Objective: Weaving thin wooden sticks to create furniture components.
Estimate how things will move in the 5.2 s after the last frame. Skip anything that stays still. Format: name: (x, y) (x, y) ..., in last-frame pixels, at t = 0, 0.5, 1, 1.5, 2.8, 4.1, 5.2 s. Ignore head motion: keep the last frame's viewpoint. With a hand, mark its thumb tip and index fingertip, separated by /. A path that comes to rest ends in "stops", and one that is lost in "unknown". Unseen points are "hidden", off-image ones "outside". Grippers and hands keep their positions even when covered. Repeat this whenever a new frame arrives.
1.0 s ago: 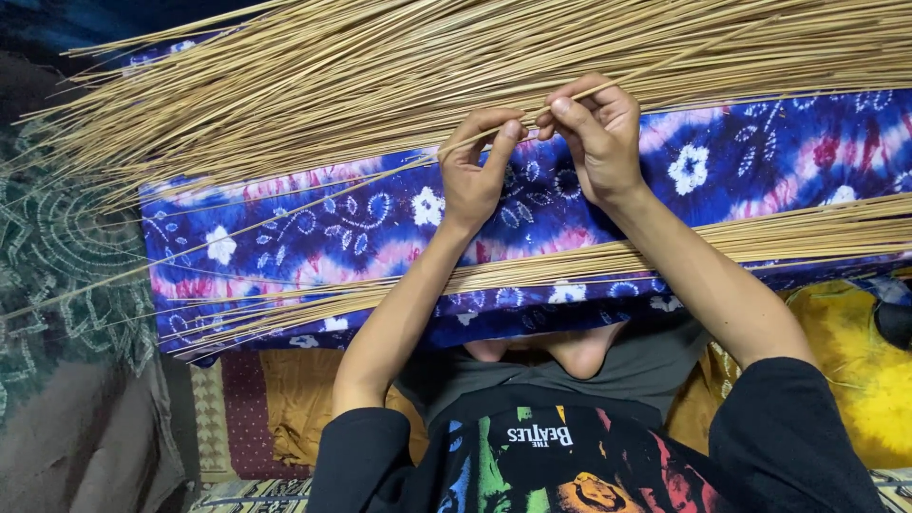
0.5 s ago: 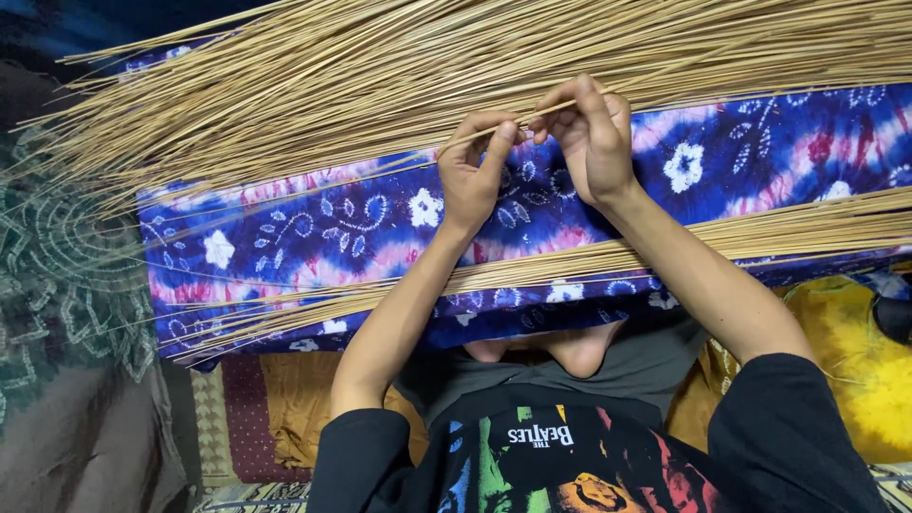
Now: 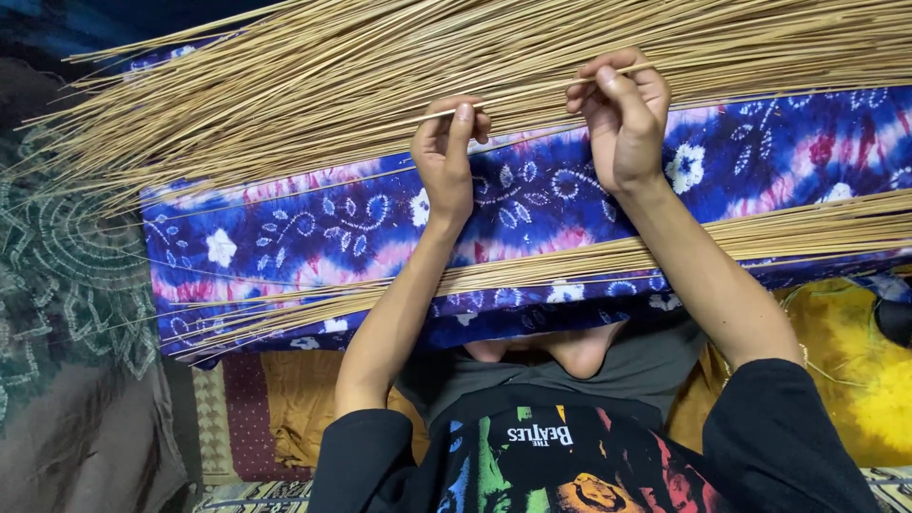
thin wooden stick: (328, 138) (319, 163) (362, 113) (482, 136) (415, 161) (452, 172) (494, 171)
left hand: (469, 111)/(479, 104) (491, 126)/(496, 120) (448, 102)/(459, 95) (461, 146)/(462, 134) (478, 155)/(488, 150) (469, 167)/(480, 163) (484, 173)/(491, 164)
right hand: (602, 77)/(599, 70) (556, 108)/(552, 98) (578, 84)/(577, 77) (537, 122)/(536, 115) (560, 153)/(554, 150) (551, 159)/(545, 155) (536, 160)/(531, 158)

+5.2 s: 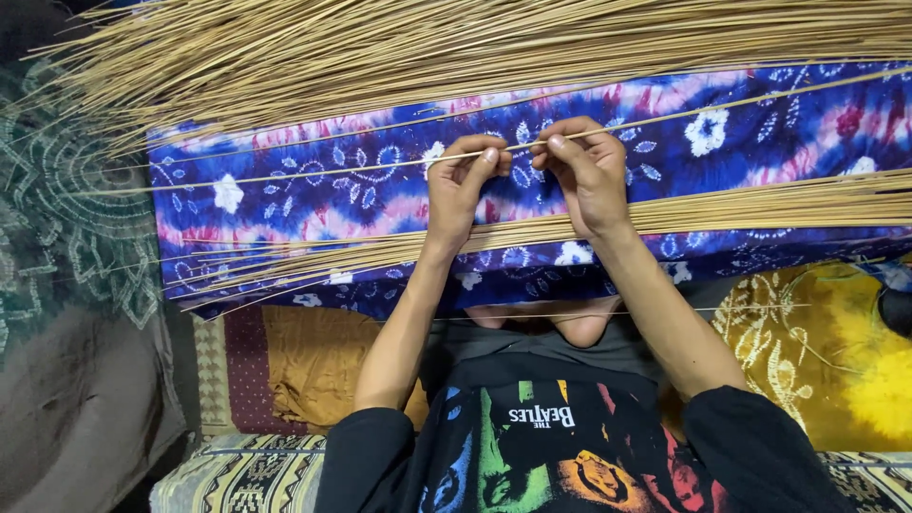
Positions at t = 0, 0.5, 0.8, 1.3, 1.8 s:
thin wooden stick: (506, 148) (523, 142) stops
left hand: (495, 150)/(502, 140) (484, 148)/(491, 139) (488, 151)/(495, 143) (475, 147)/(487, 139) (484, 151)/(493, 142)
right hand: (552, 138)/(546, 134) (584, 126)/(577, 124) (561, 137)/(557, 133) (575, 133)/(569, 129) (569, 134)/(562, 131)

